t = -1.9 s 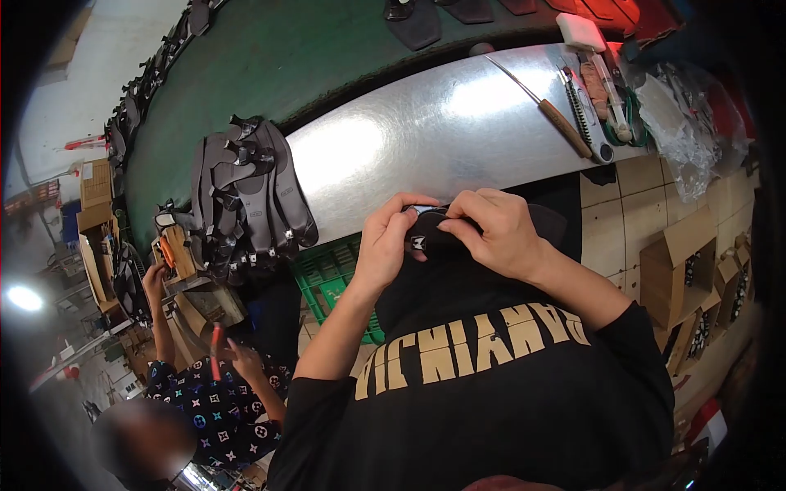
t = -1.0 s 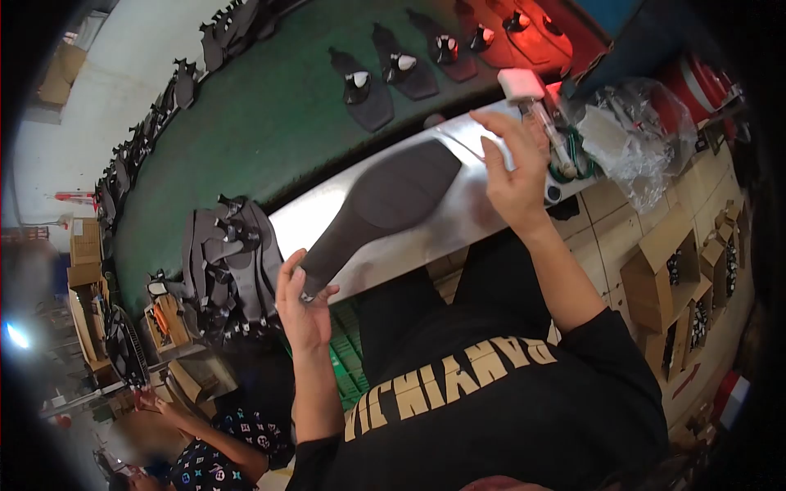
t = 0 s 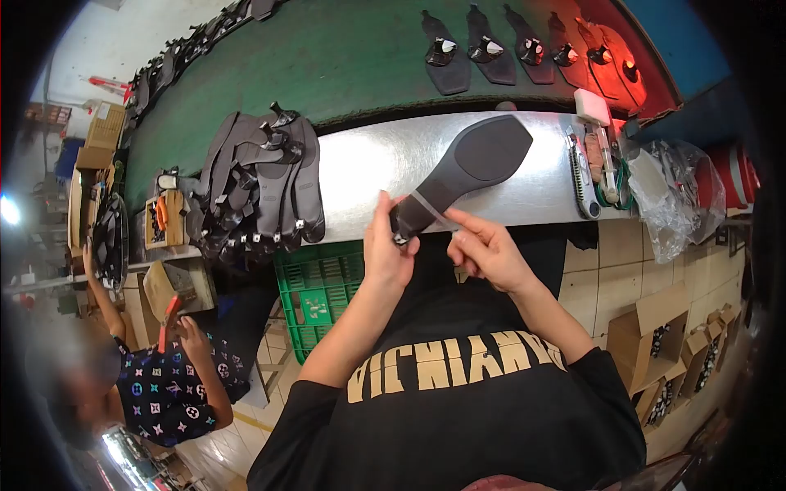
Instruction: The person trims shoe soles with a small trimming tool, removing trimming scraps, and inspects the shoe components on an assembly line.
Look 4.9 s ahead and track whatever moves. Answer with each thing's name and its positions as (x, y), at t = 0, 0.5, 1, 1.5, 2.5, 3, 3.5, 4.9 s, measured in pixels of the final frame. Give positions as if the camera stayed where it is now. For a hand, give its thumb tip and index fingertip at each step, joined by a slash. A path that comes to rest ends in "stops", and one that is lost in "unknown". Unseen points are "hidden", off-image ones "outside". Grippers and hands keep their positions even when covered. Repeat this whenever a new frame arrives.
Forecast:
wooden-handled trimming tool: (456, 230) (433, 288) (461, 256) (491, 184) (555, 153) (562, 152) stops
black heeled shoe sole: (459, 176) (456, 228) (382, 124) (247, 85) (223, 144) (223, 144) (223, 144) hidden
black heeled shoe sole: (443, 56) (443, 56) (443, 56) (443, 56) (440, 45) (530, 152) (475, 199) (494, 212)
left hand: (375, 196)/(406, 203) (304, 290)/(382, 262) (377, 198)/(418, 221) (201, 172)/(235, 156) (446, 48)/(436, 40) (456, 171)/(463, 147) (417, 187)/(422, 155) (429, 213)/(443, 179)
right hand: (458, 237)/(443, 212) (444, 296)/(431, 288) (467, 264)/(467, 262) (492, 191)/(488, 197) (552, 165)/(555, 139) (548, 150)/(527, 124) (479, 224)/(483, 177) (481, 224)/(481, 185)

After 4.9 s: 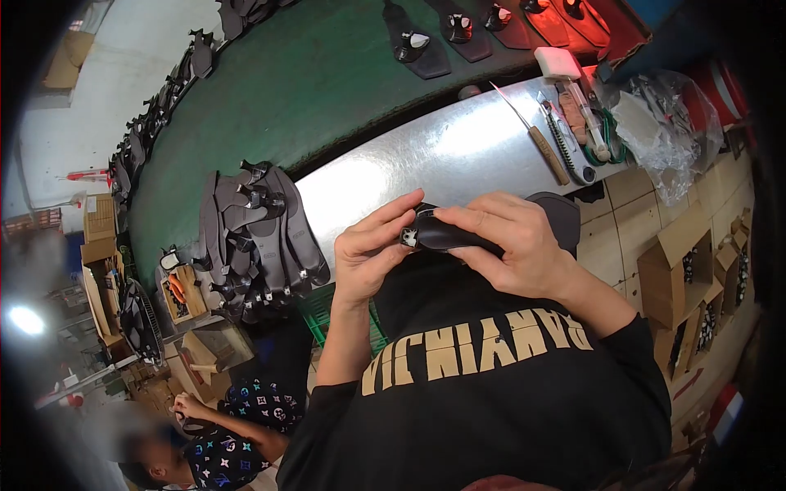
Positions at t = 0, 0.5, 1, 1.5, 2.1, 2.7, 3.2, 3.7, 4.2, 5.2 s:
wooden-handled trimming tool: (534, 134) (534, 134) (534, 134) (534, 134) (534, 134) (534, 134) (517, 124) (431, 243) (430, 255) (427, 239)
black heeled shoe sole: (474, 230) (470, 232) (475, 241) (467, 235) (476, 244) (462, 258) (402, 179) (420, 172) (425, 180) (315, 191)
left hand: (410, 248)/(413, 213) (413, 243)/(421, 204) (417, 241)/(421, 209) (416, 232)/(422, 201) (418, 221)/(436, 228) (425, 253)/(426, 245) (366, 227)/(376, 212) (383, 201)/(401, 207) (341, 208)/(391, 210) (349, 198)/(372, 221)
right hand: (462, 249)/(449, 214) (461, 244)/(451, 213) (459, 263)/(451, 247) (452, 254)/(453, 243) (458, 246)/(467, 239) (449, 254)/(456, 253) (521, 145)/(519, 118) (439, 246)/(421, 207) (434, 251)/(417, 220) (435, 245)/(428, 239)

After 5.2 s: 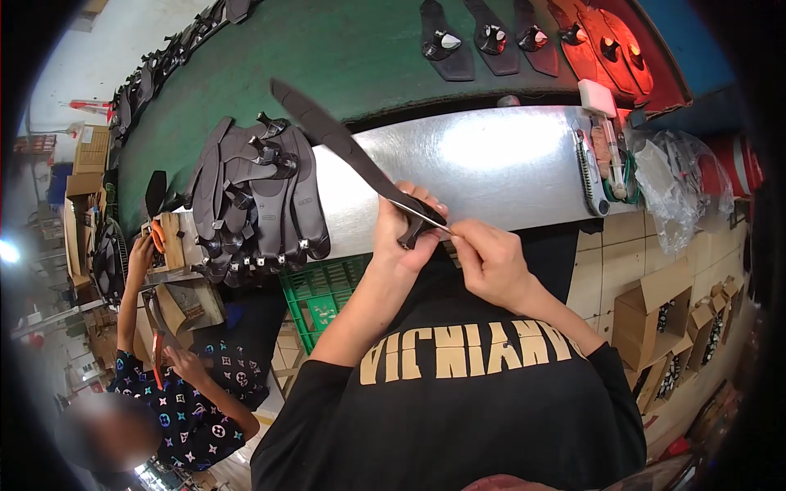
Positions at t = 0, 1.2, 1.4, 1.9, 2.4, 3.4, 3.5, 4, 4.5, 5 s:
wooden-handled trimming tool: (452, 233) (565, 138) (558, 147) (567, 159) stops
black heeled shoe sole: (350, 157) (217, 152) (217, 152) (217, 152) (217, 152) hidden hidden hidden hidden hidden
black heeled shoe sole: (445, 44) (445, 44) (453, 33) (521, 186) (490, 205) (493, 218) (493, 219) (505, 229) (514, 232) (506, 229)
left hand: (378, 174)/(400, 203) (415, 48)/(391, 31) (451, 41)/(444, 24) (487, 161)/(491, 135) (435, 212)/(433, 177) (437, 222)/(439, 184) (437, 223)/(439, 186) (438, 234)/(450, 195) (440, 234)/(463, 202) (446, 223)/(461, 183)
right hand: (460, 241)/(457, 233) (570, 159)/(573, 135) (565, 166)/(562, 144) (583, 153)/(546, 123) (491, 234)/(506, 184) (501, 243)/(499, 198) (501, 243)/(498, 199) (505, 244)/(494, 203) (499, 246)/(493, 207) (491, 237)/(486, 225)

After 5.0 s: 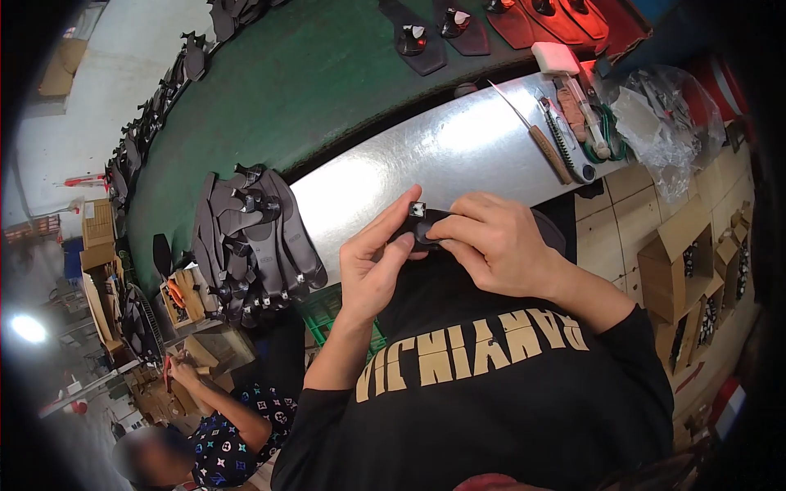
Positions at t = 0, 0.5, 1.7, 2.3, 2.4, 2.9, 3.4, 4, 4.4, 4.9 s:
wooden-handled trimming tool: (534, 131) (534, 131) (534, 131) (534, 131) (522, 111) (444, 232) (442, 218) (424, 236) (423, 233) (424, 220)
black heeled shoe sole: (467, 231) (461, 238) (470, 237) (439, 184) (402, 159) (404, 163) (415, 178) (399, 209) (301, 166) (201, 213)
left hand: (408, 238)/(412, 195) (408, 237)/(412, 199) (423, 229)/(438, 222) (352, 216)/(356, 202) (348, 216)/(352, 193) (365, 196)/(388, 194) (351, 199)/(382, 200) (298, 254)/(359, 223) (325, 205)/(364, 217) (193, 258)/(212, 231)
right hand: (453, 242)/(442, 232) (446, 262)/(442, 243) (452, 237)/(464, 229) (492, 140)/(485, 117) (523, 119)/(525, 90) (450, 238)/(427, 196) (440, 230)/(420, 205) (428, 250)/(420, 246) (424, 246)/(423, 244) (432, 231)/(432, 227)

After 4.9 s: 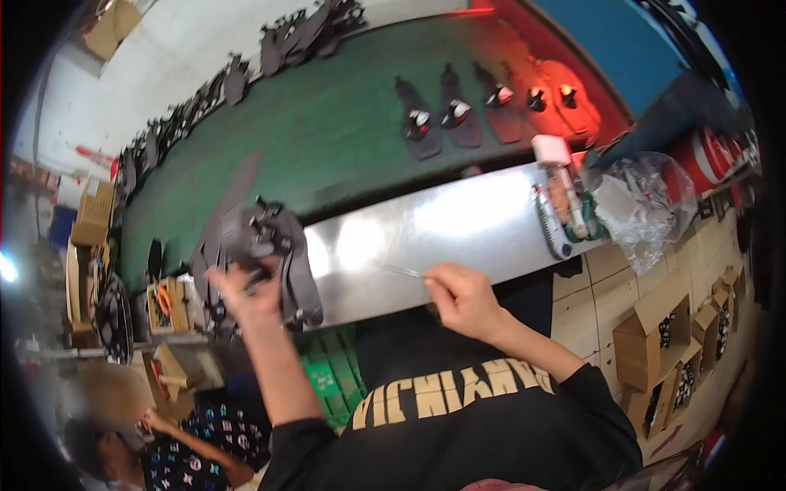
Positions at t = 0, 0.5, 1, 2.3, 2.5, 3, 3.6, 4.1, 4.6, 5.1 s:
wooden-handled trimming tool: (424, 277) (527, 204) (533, 207) (526, 219) stops
black heeled shoe sole: (236, 227) hidden hidden (223, 248) (223, 248) (223, 248) hidden hidden hidden hidden
black heeled shoe sole: (418, 122) (418, 122) (413, 116) (454, 287) (453, 288) (453, 291) (469, 298) (469, 293) (466, 296) (460, 294)
left hand: (206, 268)/(232, 248) (294, 200)/(277, 188) (410, 119)/(398, 108) (404, 286)/(405, 255) (403, 288)/(406, 258) (405, 292)/(405, 264) (408, 308)/(421, 280) (414, 289)/(427, 258) (418, 292)/(426, 261) (411, 281)/(417, 245)
right hand: (431, 285)/(432, 282) (522, 221)/(516, 198) (525, 226)/(524, 205) (461, 308)/(460, 271) (460, 309)/(458, 274) (459, 309)/(454, 277) (455, 308)/(450, 281) (456, 299)/(451, 290) (448, 316)/(449, 301) (448, 311)/(450, 299)

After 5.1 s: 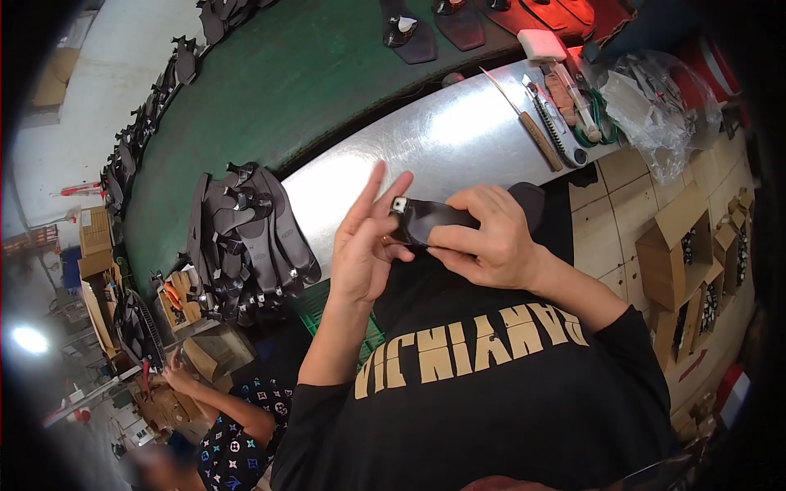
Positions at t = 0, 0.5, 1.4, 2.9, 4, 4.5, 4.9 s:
wooden-handled trimming tool: (523, 118) (523, 118) (537, 96) (424, 212) (404, 247) (477, 140) (502, 104)
black heeled shoe sole: (457, 222) (467, 225) (342, 145) (422, 135) (355, 131) (191, 231) (191, 231)
left hand: (393, 217)/(395, 171) (417, 221)/(426, 207) (322, 209)/(325, 186) (324, 184)/(366, 189) (337, 169)/(359, 174) (154, 319)/(161, 312) (356, 70)/(335, 60)
right hand: (444, 246)/(443, 232) (449, 229)/(462, 219) (524, 107)/(527, 90) (431, 222)/(410, 206) (408, 247)/(412, 248) (482, 147)/(479, 155) (513, 121)/(506, 98)

